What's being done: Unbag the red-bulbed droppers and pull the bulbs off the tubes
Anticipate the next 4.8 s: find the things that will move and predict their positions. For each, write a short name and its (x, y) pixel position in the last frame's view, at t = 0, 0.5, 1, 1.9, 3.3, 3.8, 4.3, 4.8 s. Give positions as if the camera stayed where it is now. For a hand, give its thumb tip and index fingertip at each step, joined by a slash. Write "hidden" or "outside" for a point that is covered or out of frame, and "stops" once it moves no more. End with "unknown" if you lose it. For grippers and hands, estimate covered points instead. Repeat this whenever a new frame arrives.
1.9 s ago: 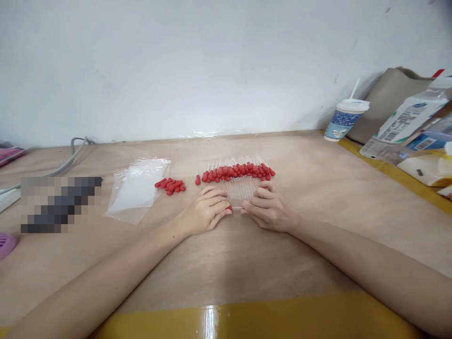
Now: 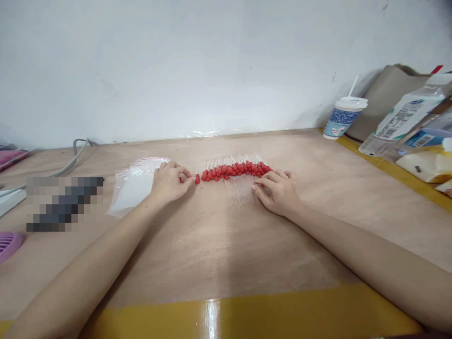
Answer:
red-bulbed clear dropper: (198, 176) (199, 176) (213, 179) (233, 200) (230, 206) (178, 161) (157, 173) hidden
left hand: (193, 177)/(188, 178) (201, 179)/(193, 183) (204, 187)/(204, 185) (230, 203)/(233, 197) (225, 208)/(230, 206) (177, 167)/(182, 161) (168, 175)/(161, 171) (195, 176)/(191, 177)
right hand: (254, 186)/(256, 185) (265, 175)/(262, 180) (254, 189)/(254, 170) (241, 200)/(241, 198) (248, 206)/(244, 206) (256, 182)/(254, 181) (248, 190)/(248, 185) (249, 194)/(247, 187)

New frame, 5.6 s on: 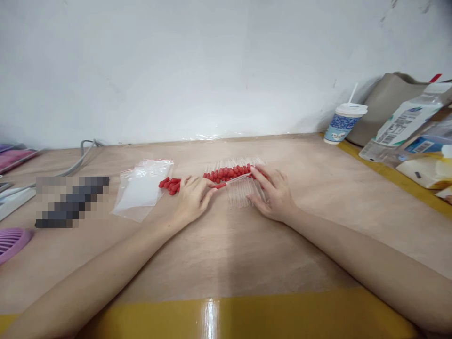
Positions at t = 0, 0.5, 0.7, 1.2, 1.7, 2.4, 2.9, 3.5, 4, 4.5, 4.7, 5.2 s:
red-bulbed clear dropper: (224, 185) (234, 199) (236, 201) (235, 206) (234, 207) (196, 178) (168, 170) (165, 178) hidden hidden hidden hidden
red-bulbed clear dropper: hidden hidden hidden (204, 177) (204, 177) (204, 177) (204, 177) (204, 177) (204, 176) (213, 181) (234, 200) (232, 204)
left hand: (213, 188)/(212, 188) (228, 203)/(230, 194) (237, 206)/(239, 195) (233, 208)/(238, 203) (230, 210)/(236, 208) (196, 182)/(200, 177) (169, 176)/(164, 169) (180, 174)/(177, 175) (202, 180)/(200, 180) (203, 189)/(209, 185) (219, 204)/(227, 201) (232, 211)/(236, 197)
right hand: (250, 194)/(250, 172) (244, 200)/(240, 199) (242, 202)/(238, 199) (243, 208)/(238, 206) (245, 210)/(241, 210) (261, 186)/(258, 182) (257, 191)/(258, 189) (254, 193)/(256, 190) (254, 191)/(256, 192) (254, 193)/(249, 178) (248, 201)/(242, 187) (245, 205)/(240, 203)

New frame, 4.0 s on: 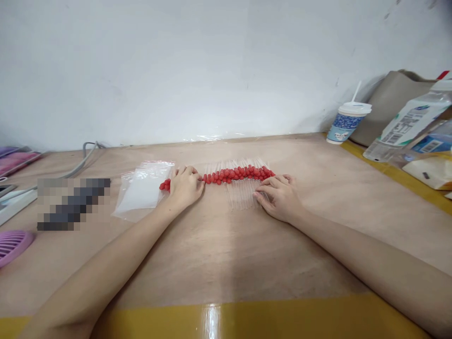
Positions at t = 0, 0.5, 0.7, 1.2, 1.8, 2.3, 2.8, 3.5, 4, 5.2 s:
red-bulbed clear dropper: (205, 177) (214, 183) (235, 202) (233, 206) (235, 207) (235, 209) (233, 212) (168, 161) (157, 175) (159, 182)
left hand: (204, 181)/(201, 181) (204, 190)/(210, 186) (220, 206)/(228, 202) (233, 213)/(238, 198) (233, 212)/(240, 205) (231, 213)/(236, 210) (229, 214)/(232, 213) (167, 165)/(168, 159) (168, 176)/(161, 178) (198, 175)/(193, 176)
right hand: (256, 192)/(258, 193) (255, 195)/(251, 180) (250, 203)/(244, 189) (246, 207)/(242, 205) (244, 212)/(236, 207) (246, 213)/(240, 212) (248, 215)/(241, 214) (263, 189)/(260, 189) (252, 197)/(254, 193) (251, 200)/(251, 193)

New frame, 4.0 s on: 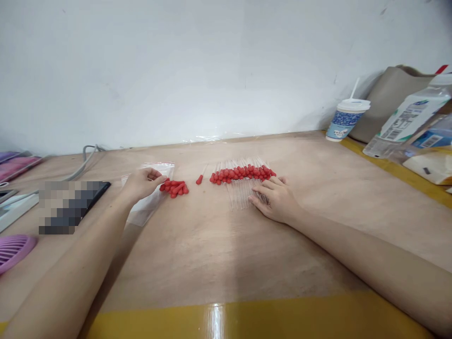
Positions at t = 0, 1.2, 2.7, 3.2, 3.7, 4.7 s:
red-bulbed clear dropper: (201, 177) (198, 172) (235, 208) (234, 210) (232, 211) (203, 197)
left hand: (168, 177)/(161, 180) (197, 175)/(193, 177) (232, 212)/(237, 207) (231, 212)/(236, 210) (228, 214)/(233, 211) (206, 201)/(210, 201)
right hand: (252, 196)/(254, 192) (251, 199)/(251, 193) (241, 211)/(237, 212) (242, 211)/(239, 215) (244, 212)/(240, 212) (265, 195)/(260, 195)

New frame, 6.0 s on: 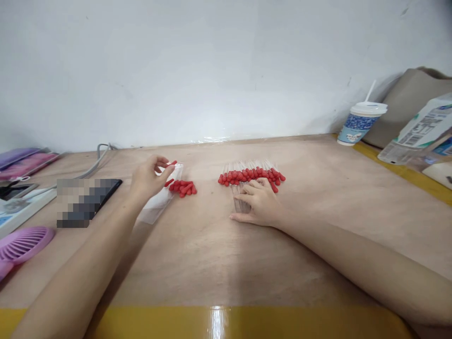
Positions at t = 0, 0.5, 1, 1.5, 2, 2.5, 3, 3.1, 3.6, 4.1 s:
red-bulbed clear dropper: (173, 163) (161, 173) hidden hidden hidden hidden hidden hidden hidden hidden
red-bulbed clear dropper: (221, 178) (221, 178) (221, 178) (216, 174) (236, 202) (239, 207) (243, 208) (243, 208) (245, 210) (243, 211)
left hand: (176, 168)/(171, 167) (170, 171)/(167, 177) (219, 182)/(213, 178) (217, 178)/(218, 175) (226, 208)/(230, 203) (239, 215)/(240, 202) (243, 212)/(245, 205) (243, 212)/(245, 204) (240, 214)/(243, 210) (238, 213)/(239, 213)
right hand: (231, 216)/(237, 201) (235, 213)/(240, 201) (256, 203)/(257, 195) (259, 198)/(261, 194) (254, 208)/(251, 191) (252, 207)/(251, 206) (249, 210)/(244, 206) (249, 210)/(244, 208) (251, 213)/(250, 214) (252, 214)/(252, 215)

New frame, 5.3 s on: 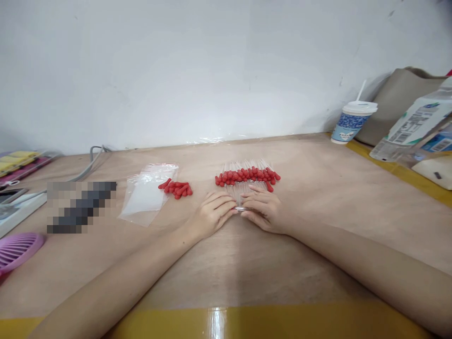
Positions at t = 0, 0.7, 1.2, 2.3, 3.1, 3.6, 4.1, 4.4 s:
red-bulbed clear dropper: (239, 209) (236, 212) (205, 180) (165, 172) hidden hidden hidden hidden
red-bulbed clear dropper: (218, 178) (218, 178) (218, 178) (218, 178) (219, 176) (216, 169) (232, 200) (232, 203)
left hand: (236, 213)/(238, 207) (232, 214)/(236, 210) (202, 182)/(206, 179) (175, 170)/(170, 173) (220, 180)/(222, 178) (213, 177)/(215, 176) (220, 206)/(225, 205) (226, 210)/(230, 200)
right hand: (245, 214)/(242, 211) (248, 215)/(245, 214) (255, 193)/(252, 190) (245, 209)/(247, 198) (246, 208)/(247, 197) (248, 204)/(247, 189) (247, 205)/(242, 192) (247, 204)/(245, 202)

